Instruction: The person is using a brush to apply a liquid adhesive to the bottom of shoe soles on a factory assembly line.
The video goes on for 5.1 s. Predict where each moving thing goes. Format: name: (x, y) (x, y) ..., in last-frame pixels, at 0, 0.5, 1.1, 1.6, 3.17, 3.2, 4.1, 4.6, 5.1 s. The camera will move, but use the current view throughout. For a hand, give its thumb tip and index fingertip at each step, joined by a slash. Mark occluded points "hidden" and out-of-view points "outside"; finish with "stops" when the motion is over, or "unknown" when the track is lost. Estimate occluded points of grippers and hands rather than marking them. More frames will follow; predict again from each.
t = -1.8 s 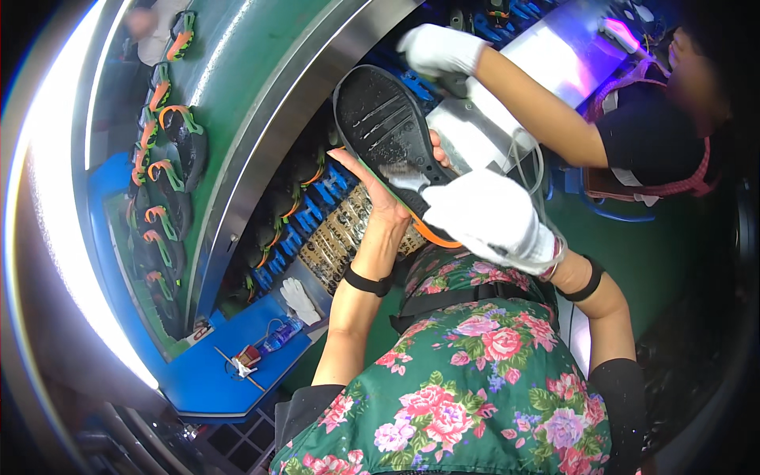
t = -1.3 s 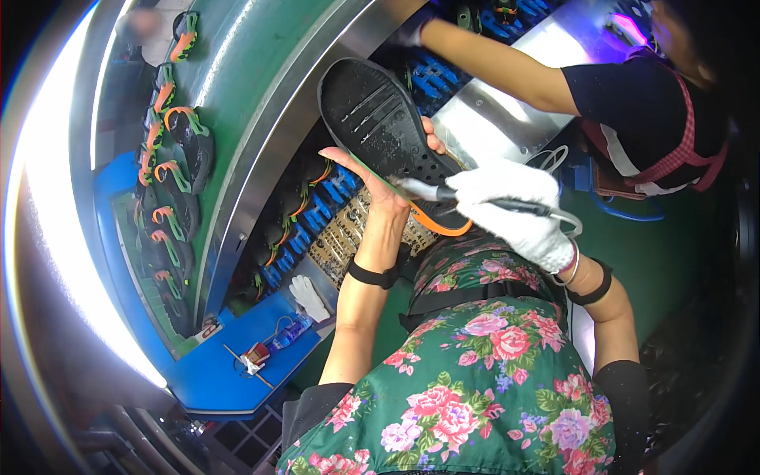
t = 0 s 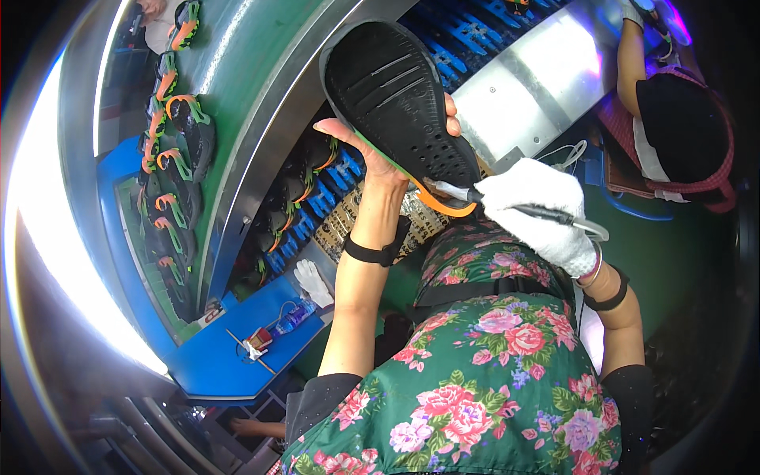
glue brush with black handle: (499, 202) (503, 220) (510, 209) (506, 213) (542, 137) (541, 134) (527, 130) (522, 171) (534, 158)
black sole with orange-green trim: (400, 116) (414, 103) (437, 104) (472, 128) (482, 127) (482, 127) (467, 113) (448, 87) (441, 78)
left hand: (300, 137)/(420, 69) (314, 118)/(431, 63) (331, 100)/(456, 62) (402, 78)/(494, 87) (426, 135)/(505, 118) (428, 136)/(506, 120) (430, 119)/(493, 99) (401, 103)/(483, 68) (400, 86)/(475, 49)
right hand: (495, 214)/(493, 207) (493, 226)/(490, 217) (505, 216)/(505, 210) (505, 230)/(493, 222) (541, 155)/(537, 131) (541, 155)/(535, 126) (533, 157)/(525, 135) (520, 179)/(513, 160) (530, 172)/(530, 159)

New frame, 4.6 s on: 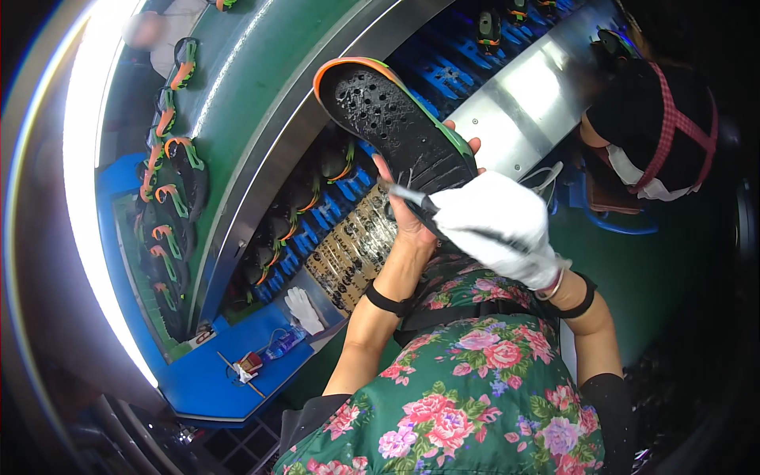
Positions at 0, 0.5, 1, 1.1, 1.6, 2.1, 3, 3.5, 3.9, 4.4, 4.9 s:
glue brush with black handle: (457, 220) (471, 206) (480, 213) (476, 213) (474, 234) (477, 218) (518, 150) (499, 181) (528, 171) (536, 160) (475, 147)
black sole with orange-green trim: (401, 140) (393, 135) (401, 123) (411, 120) (451, 123) (451, 114) (273, 171) (253, 142) (240, 123) (226, 102) (226, 102)
black sole with orange-green trim: hidden hidden hidden hidden hidden hidden hidden hidden hidden (330, 21) (422, 228)
left hand: (361, 157)/(435, 119) (357, 144)/(424, 103) (348, 143)/(431, 104) (348, 138)/(435, 104) (400, 125)/(457, 121) (388, 119)/(448, 113) (200, 197)/(261, 103) (229, 166)/(258, 118) outside (275, 79)/(270, 73) (378, 159)/(388, 167)
right hand: (457, 226)/(446, 212) (468, 219)/(464, 208) (477, 224)/(474, 217) (471, 225)/(460, 218) (477, 255)/(456, 244) (473, 230)/(469, 223) (533, 158)/(527, 141) (499, 186)/(495, 175) (530, 175)/(526, 162) (541, 164)/(536, 150) (476, 159)/(460, 137)

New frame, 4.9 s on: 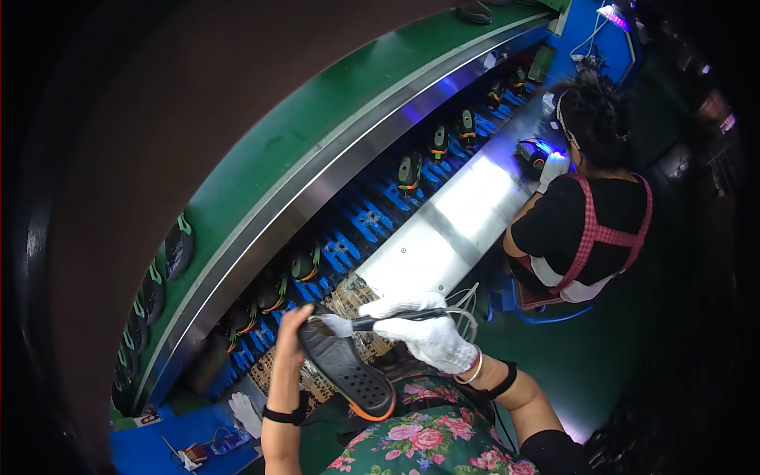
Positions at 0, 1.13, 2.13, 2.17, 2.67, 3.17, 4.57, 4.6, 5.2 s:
glue brush with black handle: (380, 321) (353, 330) (368, 341) (370, 344) (384, 331) (389, 353) (408, 353) (408, 353) (416, 347)
black sole with orange-green trim: (347, 366) (358, 307) (350, 307) (347, 307) (344, 309) (333, 300) (335, 285) (335, 285) (341, 281)
left hand: (308, 307)/(317, 311) (308, 323)/(359, 299) (304, 314)/(347, 288) (303, 313)/(347, 288) (291, 305)/(360, 290) (283, 300)/(352, 282) (275, 292)/(350, 263) (276, 292)/(351, 263) (283, 285)/(356, 257)
right hand: (380, 330)/(368, 313) (366, 340)/(350, 328) (372, 344)/(362, 332) (373, 345)/(363, 334) (385, 348)/(379, 340) (391, 363)/(383, 355) (407, 359)/(405, 352) (407, 359)/(405, 353) (413, 351)/(412, 347)

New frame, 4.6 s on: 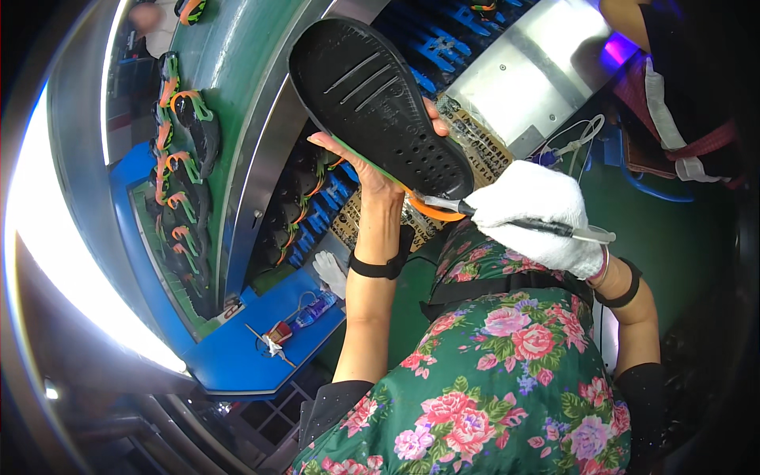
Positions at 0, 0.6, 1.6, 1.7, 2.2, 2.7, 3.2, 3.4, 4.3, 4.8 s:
glue brush with black handle: (493, 216) (504, 207) (497, 220) (497, 241) (507, 215) (532, 156) (525, 166) (512, 161) (504, 133) (487, 157)
black sole with orange-green trim: (380, 116) (391, 109) (448, 120) (460, 128) (473, 135) (485, 140) (462, 137) (458, 136) (459, 127) (430, 105)
left hand: (298, 145)/(398, 82) (309, 133)/(407, 73) (348, 100)/(471, 94) (367, 100)/(477, 106) (411, 86)/(478, 98) (477, 139)/(495, 132) (424, 174)/(466, 137) (406, 152)/(484, 125) (423, 139)/(484, 118) (388, 121)/(469, 85)
right hand: (491, 225)/(488, 216) (499, 213)/(498, 208) (495, 239)/(479, 229) (493, 259)/(478, 251) (500, 227)/(492, 220) (531, 162)/(524, 150) (524, 174)/(521, 163) (514, 168)/(510, 161) (512, 150)/(500, 126) (492, 178)/(476, 166)

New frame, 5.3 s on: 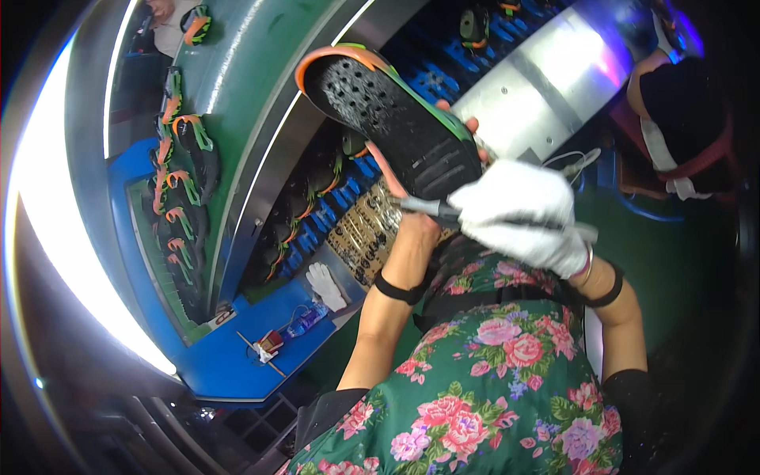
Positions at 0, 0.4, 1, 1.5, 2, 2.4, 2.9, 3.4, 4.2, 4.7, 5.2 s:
glue brush with black handle: (475, 215) (482, 219) (490, 247) (488, 257) (503, 236) (501, 146) (515, 165) (517, 179) (562, 168) (569, 150) (501, 170)
black sole with orange-green trim: (398, 128) (391, 133) (418, 138) (452, 143) (448, 128) (460, 154) (227, 123) (222, 117) (217, 110) stops
black sole with orange-green trim: hidden hidden hidden hidden hidden hidden hidden hidden outside (366, 199) (481, 230)
left hand: (359, 132)/(438, 92) (347, 148)/(418, 96) (360, 144)/(449, 111) (400, 138)/(460, 125) (402, 131)/(464, 118) (418, 162)/(476, 151) (192, 180)/(233, 97) (227, 136)/(259, 78) outside (254, 162)/(278, 142) (403, 190)/(485, 176)
right hand: (476, 227)/(471, 216) (478, 230)/(476, 220) (486, 259)/(475, 247) (494, 277)/(479, 268) (498, 246)/(493, 235) (500, 158)/(484, 145) (519, 173)/(511, 156) (513, 186)/(506, 173) (556, 171)/(551, 161) (576, 152)/(579, 142) (512, 182)/(499, 153)

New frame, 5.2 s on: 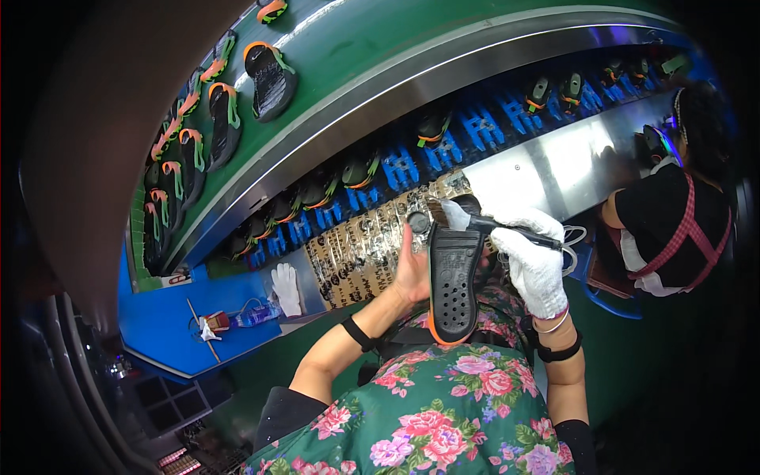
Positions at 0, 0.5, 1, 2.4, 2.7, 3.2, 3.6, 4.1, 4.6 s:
glue brush with black handle: (493, 227) (486, 225) (469, 238) (479, 267) (484, 271) (491, 262) (496, 268) (500, 263) (497, 262)
black sole with orange-green trim: (455, 275) (444, 231) (464, 223) (442, 212) (433, 202) (434, 187) (438, 179) (439, 169) (445, 159)
left hand: (399, 220)/(472, 231) (382, 201)/(465, 199) (409, 210)/(476, 206) (389, 191)/(471, 199) (384, 185)/(465, 191) (368, 173)/(459, 164) (366, 166)/(459, 155) (363, 155)/(468, 145) (364, 150)/(465, 138)
right hand: (498, 239)/(495, 214) (481, 234)/(483, 213) (474, 256)/(464, 236) (480, 267)/(475, 256) (477, 284)/(471, 271) (489, 279)/(487, 263) (492, 278)/(494, 269) (497, 271)/(498, 259) (495, 271)/(498, 263)

